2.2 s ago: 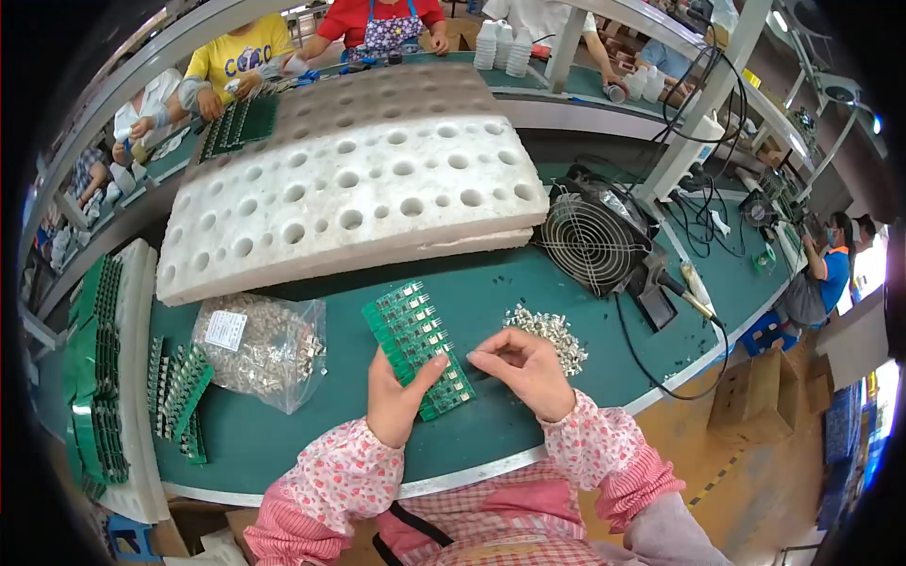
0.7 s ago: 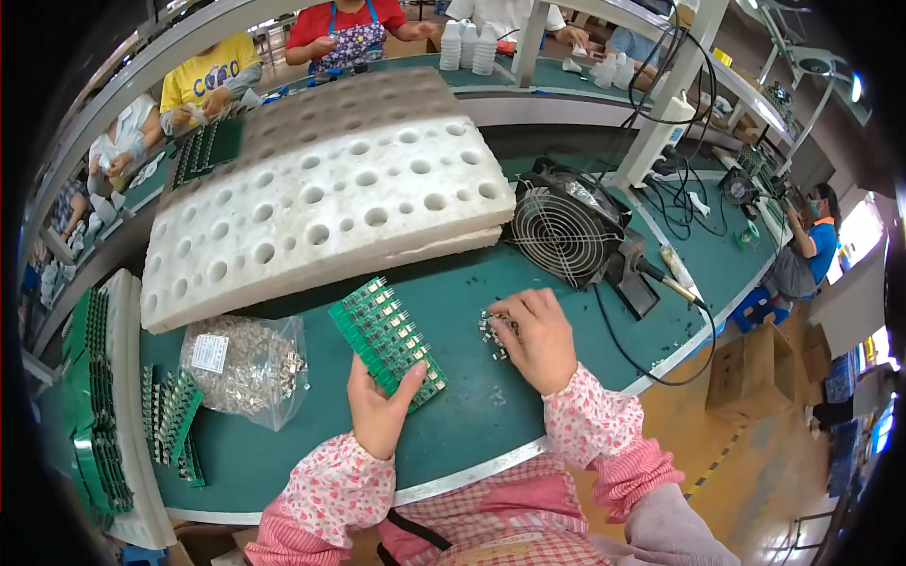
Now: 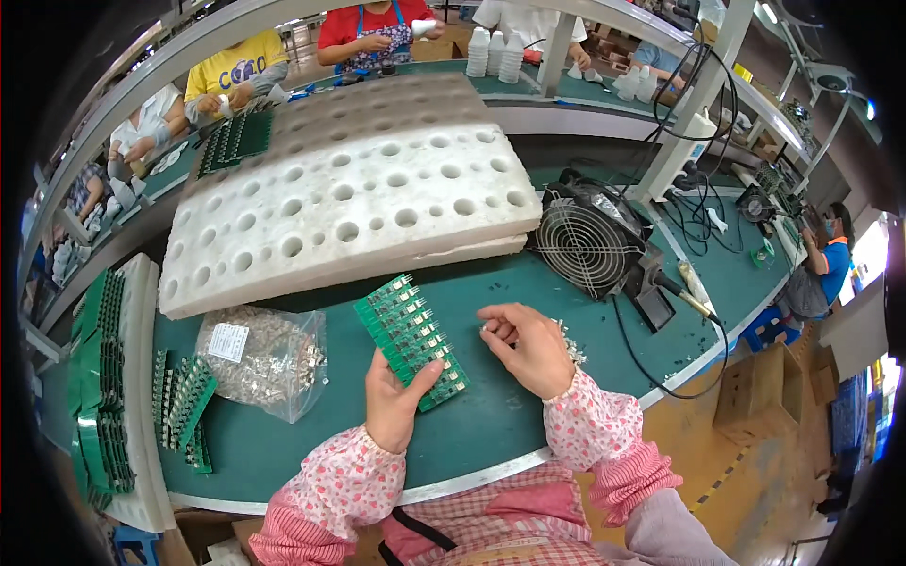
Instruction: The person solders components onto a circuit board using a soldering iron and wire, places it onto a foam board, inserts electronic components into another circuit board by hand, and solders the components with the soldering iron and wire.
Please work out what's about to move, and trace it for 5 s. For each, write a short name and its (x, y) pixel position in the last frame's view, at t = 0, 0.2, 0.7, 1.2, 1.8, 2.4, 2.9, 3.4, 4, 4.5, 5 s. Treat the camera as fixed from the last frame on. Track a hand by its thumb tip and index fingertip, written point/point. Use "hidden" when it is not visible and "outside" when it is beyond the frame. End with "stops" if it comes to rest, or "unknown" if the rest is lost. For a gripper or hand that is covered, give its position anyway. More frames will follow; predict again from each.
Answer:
small metal connector: hidden (476, 339) (452, 358) (451, 364) hidden hidden hidden hidden hidden hidden hidden
small metal connector: hidden hidden hidden hidden hidden (491, 335) (467, 363) (465, 374) hidden hidden hidden
left hand: (439, 365)/(419, 336) (442, 367)/(422, 338) (437, 367)/(415, 337) (442, 372)/(419, 341) (445, 370)/(428, 346) (440, 367)/(424, 342) (447, 370)/(431, 347) (453, 377)/(437, 352) (450, 371)/(433, 347) (440, 364)/(423, 342) (436, 362)/(423, 338)
right hand: (489, 335)/(490, 325) (483, 348)/(482, 336) (461, 359)/(456, 361) (459, 365)/(462, 363) (483, 346)/(489, 331) (499, 338)/(503, 332) (478, 368)/(473, 359) (473, 376)/(477, 361) (502, 340)/(501, 331) (510, 344)/(513, 333) (498, 335)/(502, 330)

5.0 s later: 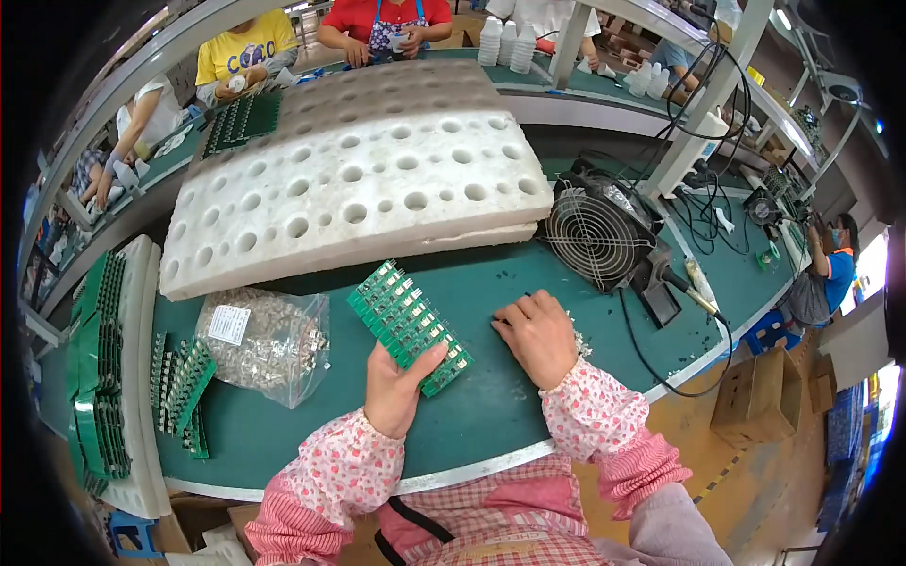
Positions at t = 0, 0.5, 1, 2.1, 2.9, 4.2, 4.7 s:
green circuit board panel: (409, 327) (408, 329) (408, 328) (395, 324) (396, 333) (460, 393) (464, 403)
thin solder wire: hidden hidden hidden hidden hidden (339, 400) (420, 399)
small metal connector: hidden hidden (511, 318) (464, 349) (463, 351) hidden hidden
left hand: (440, 349)/(426, 325) (434, 347)/(427, 322) (435, 349)/(429, 322) (438, 348)/(417, 327) (448, 360)/(432, 338) (424, 417)/(407, 382) (488, 414)/(477, 399)
right hand: (502, 324)/(506, 319) (519, 313)/(516, 306) (521, 321)/(522, 313) (474, 348)/(467, 345) (470, 353)/(475, 349) (517, 402)/(521, 393) (541, 399)/(548, 380)

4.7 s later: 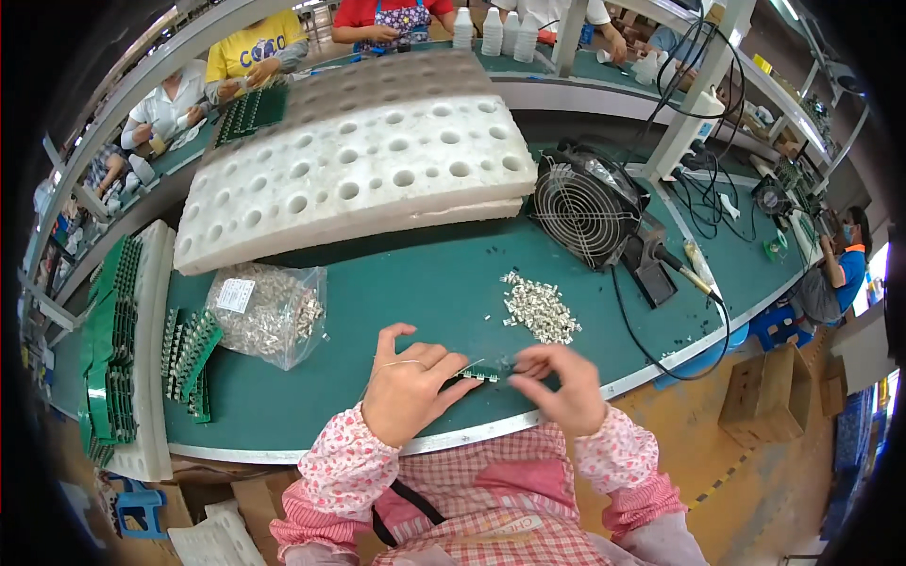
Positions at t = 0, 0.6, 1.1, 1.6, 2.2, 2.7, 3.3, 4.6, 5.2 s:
green circuit board panel: (446, 369) (439, 373) (443, 367) (438, 365) (439, 368) (448, 387) (458, 407) stops
soldering iron: (678, 266) (686, 264) (629, 369) (525, 358) (523, 366) (531, 379) (540, 399) (528, 439) (613, 420)
thin solder wire: (403, 364) (395, 375) (401, 361) (319, 369) (314, 381) (317, 402) (341, 437) (443, 469) (436, 446)
left hand: (470, 382)/(459, 366) (471, 383)/(465, 373) (473, 377)/(463, 363) (405, 386)/(388, 343) (382, 381)/(376, 363) (388, 406)/(386, 390) (396, 436)/(403, 421) (491, 468)/(482, 463) (491, 441)/(486, 442)
right hand: (524, 370)/(533, 351) (690, 250)/(674, 243) (607, 346)/(609, 334) (503, 378)/(509, 360) (507, 383)/(510, 365) (518, 395)/(518, 377) (532, 416)/(525, 394) (521, 476)/(512, 459) (596, 426)/(599, 410)

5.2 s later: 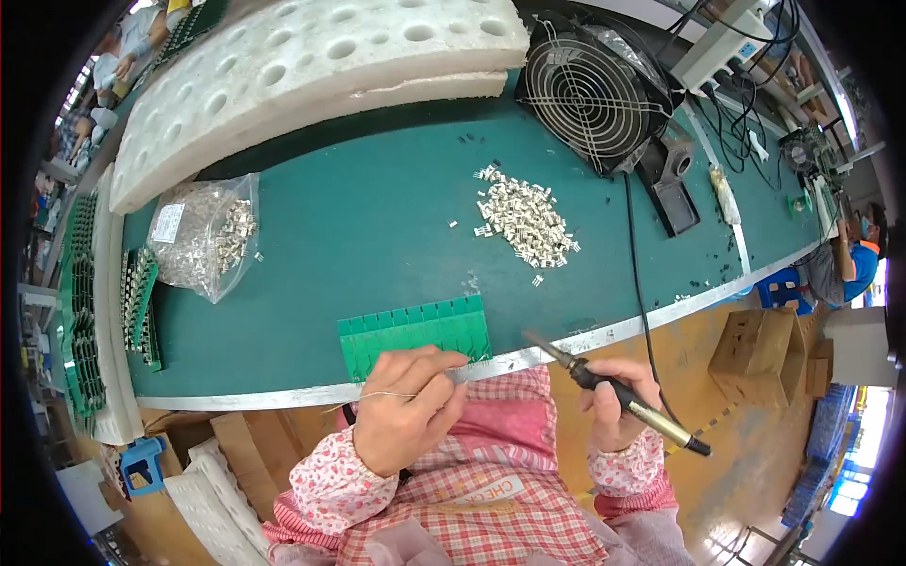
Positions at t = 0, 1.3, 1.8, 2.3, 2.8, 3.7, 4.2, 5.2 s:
soldering iron: (612, 389) (593, 396) (584, 399) (587, 400) (579, 398) (568, 402) (580, 402) (560, 403)
thin solder wire: (385, 393) (374, 391) (383, 390) (374, 384) (384, 382) (377, 383) (378, 382) (366, 385)
left hand: (454, 388)/(446, 392) (447, 391)/(434, 399) (453, 390)/(434, 401) (443, 392)/(431, 396) (454, 386)/(439, 390) (448, 389)/(430, 394) (448, 388)/(429, 395) (433, 390)/(419, 395)
right hand: (587, 385)/(594, 364) (585, 394)/(591, 381) (567, 393)/(573, 384) (575, 396)/(582, 384) (569, 394)/(579, 383) (552, 398)/(560, 386) (563, 396)/(573, 385) (541, 396)/(549, 387)

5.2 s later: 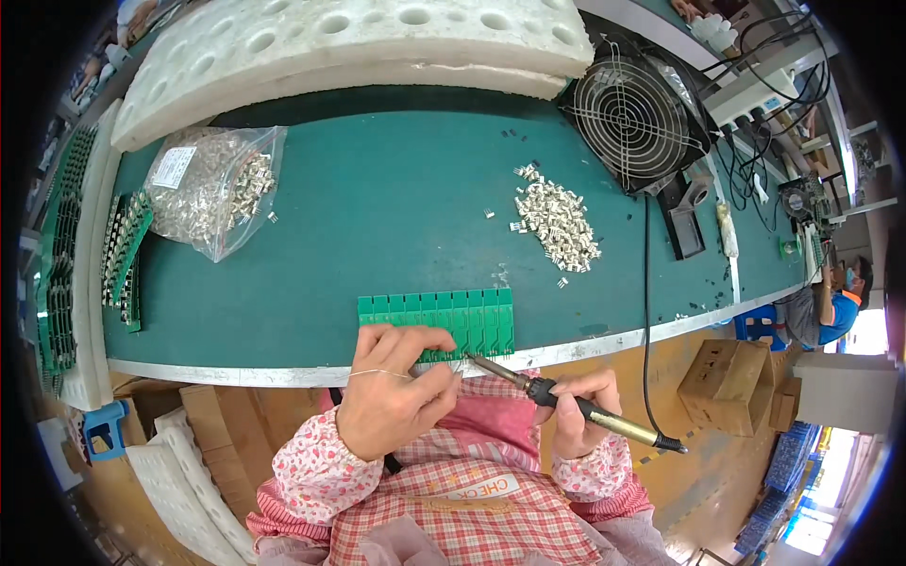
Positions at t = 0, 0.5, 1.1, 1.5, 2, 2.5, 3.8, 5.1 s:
soldering iron: (572, 403) (573, 404) (560, 405) (570, 404) (546, 403) (547, 406) (536, 403) (535, 405)
thin solder wire: (377, 371) (363, 376) (367, 373) (349, 378) (352, 377) (356, 375) (340, 372) (348, 371)
left hand: (446, 382)/(434, 386) (430, 382)/(413, 391) (433, 379)/(424, 382) (418, 381)/(406, 385) (417, 381)/(402, 388) (420, 379)/(407, 384) (403, 379)/(390, 383) (405, 378)/(397, 376)
right hand: (554, 396)/(562, 388) (556, 398)/(566, 387) (541, 397)/(551, 387) (553, 398)/(563, 386) (529, 398)/(537, 387) (528, 396)/(538, 389) (520, 399)/(529, 389) (515, 398)/(523, 389)

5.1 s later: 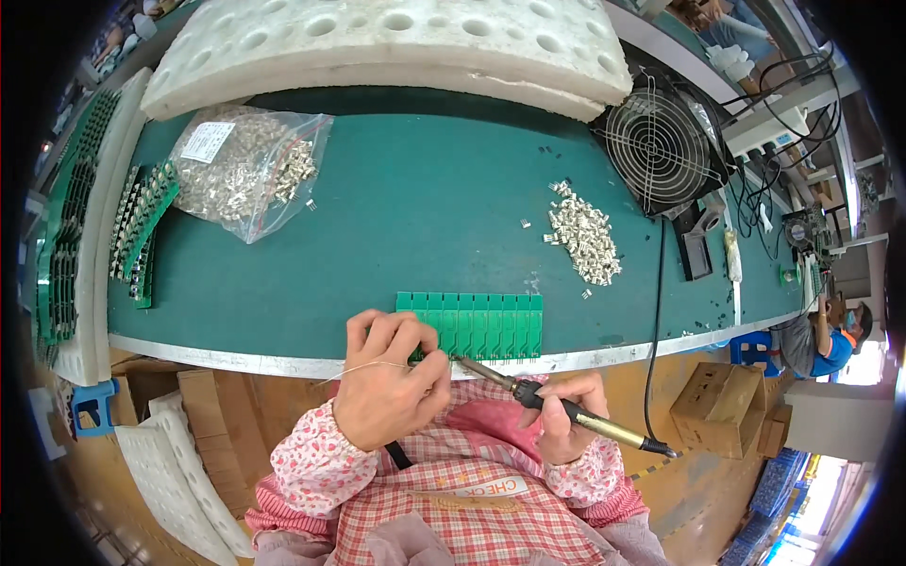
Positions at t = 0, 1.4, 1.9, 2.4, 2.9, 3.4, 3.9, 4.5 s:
green circuit board panel: (469, 325) (469, 325) (469, 325) (469, 325) (469, 325) (469, 325) (472, 316) (482, 310)
soldering iron: (558, 405) (545, 411) (538, 420) (538, 414) (526, 419) (570, 352) (565, 342) (575, 324)
thin solder wire: (377, 364) (341, 376) (342, 373) (337, 375) (342, 375) (324, 348) (325, 311) (338, 296)
left hand: (432, 374)/(427, 371) (412, 378)/(395, 389) (414, 374)/(398, 385) (408, 375)/(392, 388) (408, 374)/(393, 387) (382, 362)/(381, 354) (388, 342)/(395, 317) (416, 322)/(405, 295)
right hand: (540, 398)/(547, 390) (522, 406)/(528, 394) (515, 416)/(523, 407) (518, 411)/(522, 398) (503, 417)/(509, 405) (541, 355)/(554, 328) (517, 362)/(555, 317) (530, 329)/(565, 295)

